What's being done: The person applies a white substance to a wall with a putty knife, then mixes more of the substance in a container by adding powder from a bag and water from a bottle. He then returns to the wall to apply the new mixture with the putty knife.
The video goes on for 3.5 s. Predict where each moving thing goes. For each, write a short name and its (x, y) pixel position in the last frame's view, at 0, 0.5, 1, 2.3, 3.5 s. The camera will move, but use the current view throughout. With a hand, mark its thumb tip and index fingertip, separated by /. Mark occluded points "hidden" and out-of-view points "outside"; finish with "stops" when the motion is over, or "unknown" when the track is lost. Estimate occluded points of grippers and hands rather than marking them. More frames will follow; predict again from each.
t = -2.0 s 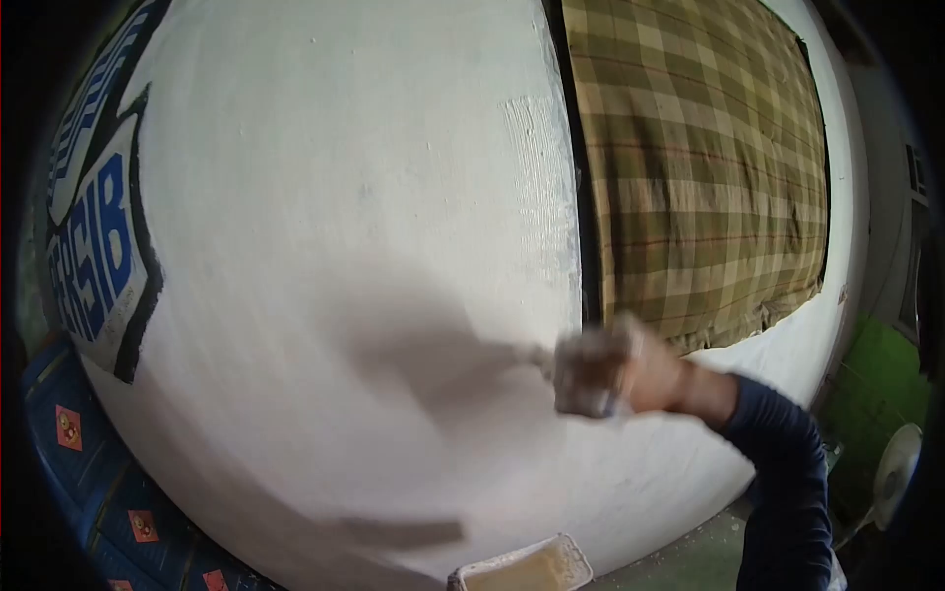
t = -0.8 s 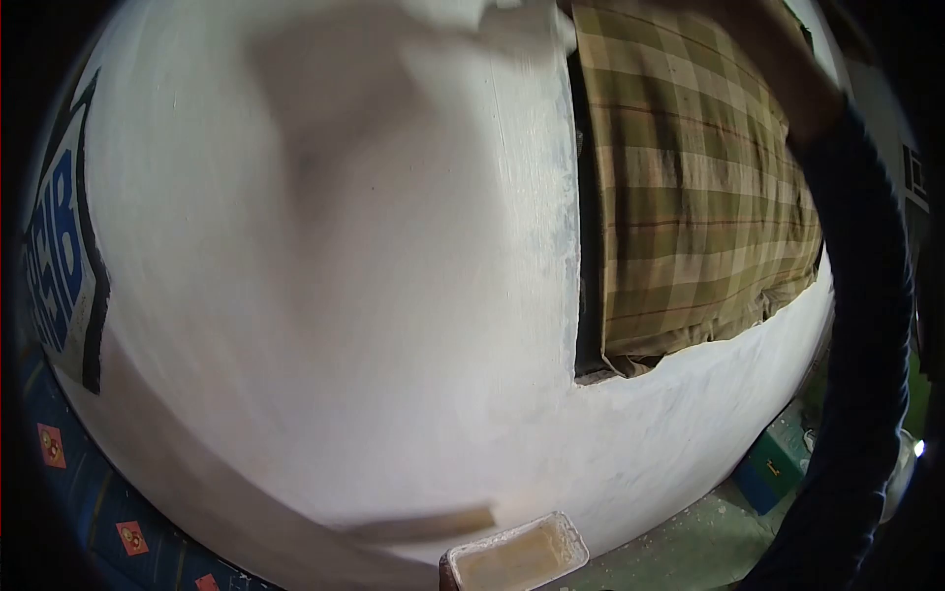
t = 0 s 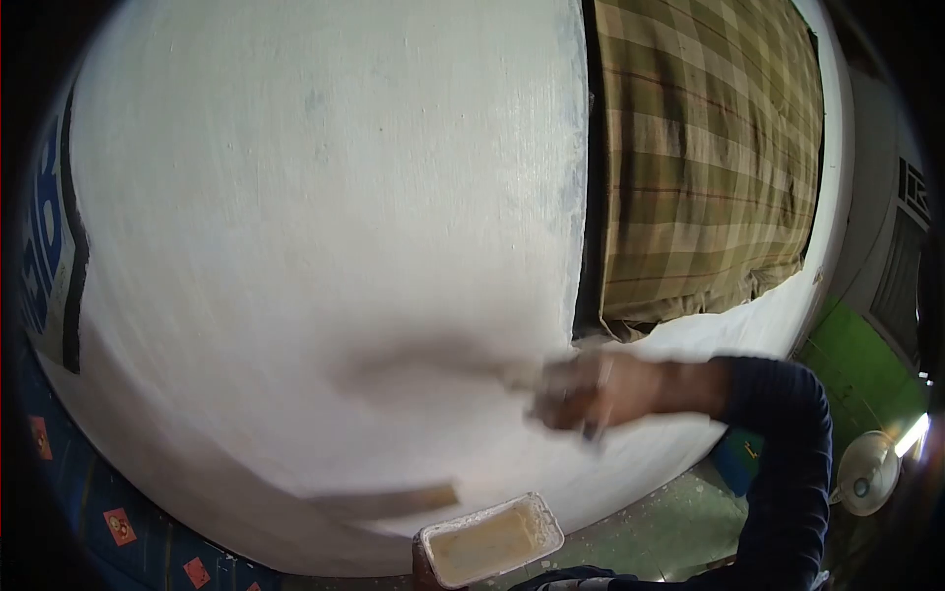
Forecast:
paint-covered brush: (549, 392) (571, 222) (601, 281) (564, 414) outside
yellowish rectangular plastic tub: (490, 541) (496, 543) (504, 552) (504, 557) (376, 534)
left hand: (481, 577)/(445, 531) (482, 575)/(453, 531) (497, 587)/(461, 543) (501, 590)/(460, 554) (376, 575)/(337, 541)
right hand: (549, 394)/(530, 400) (604, 257)/(584, 211) (591, 296)/(561, 276) (571, 384)/(594, 400) (329, 6)/outside

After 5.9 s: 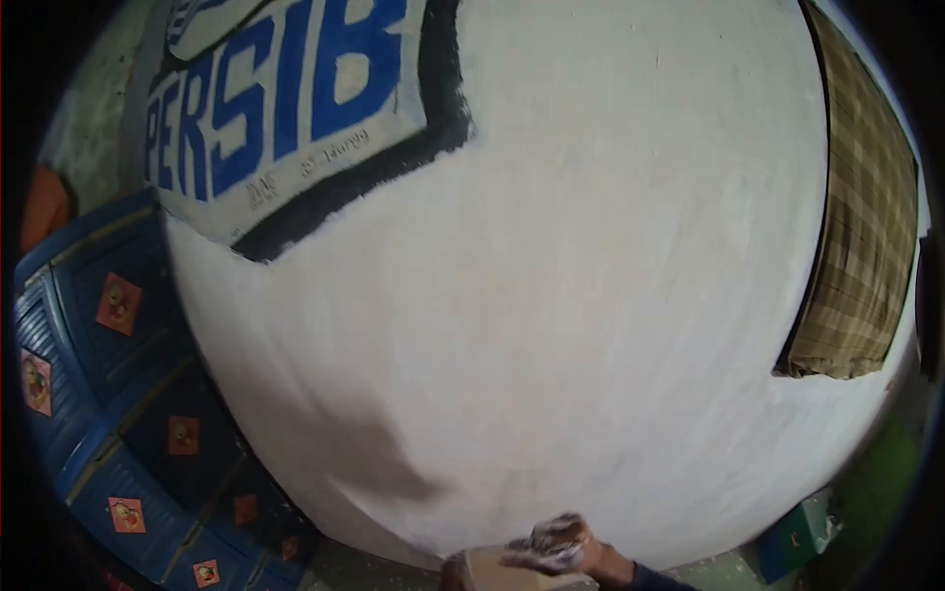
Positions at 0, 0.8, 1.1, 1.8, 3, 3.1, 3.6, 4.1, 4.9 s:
paint-covered brush: (534, 558) outside outside outside outside outside outside outside outside
yellowish rectangular plastic tub: (509, 570) outside outside outside outside outside outside outside outside
left hand: outside/(464, 554) outside/(554, 577) outside outside outside outside outside outside outside
right hand: (527, 551)/(513, 548) outside outside outside outside outside outside outside outside

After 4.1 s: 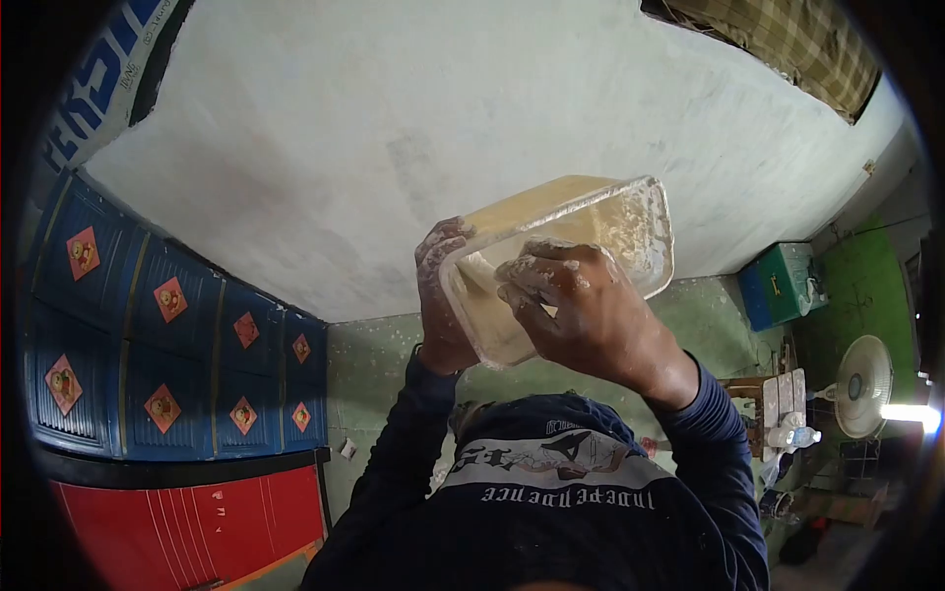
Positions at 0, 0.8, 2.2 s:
left hand: (482, 266)/(465, 238) (498, 272)/(477, 231) (532, 318)/(506, 265)
right hand: (524, 290)/(518, 267) (523, 301)/(501, 280) (543, 298)/(535, 281)

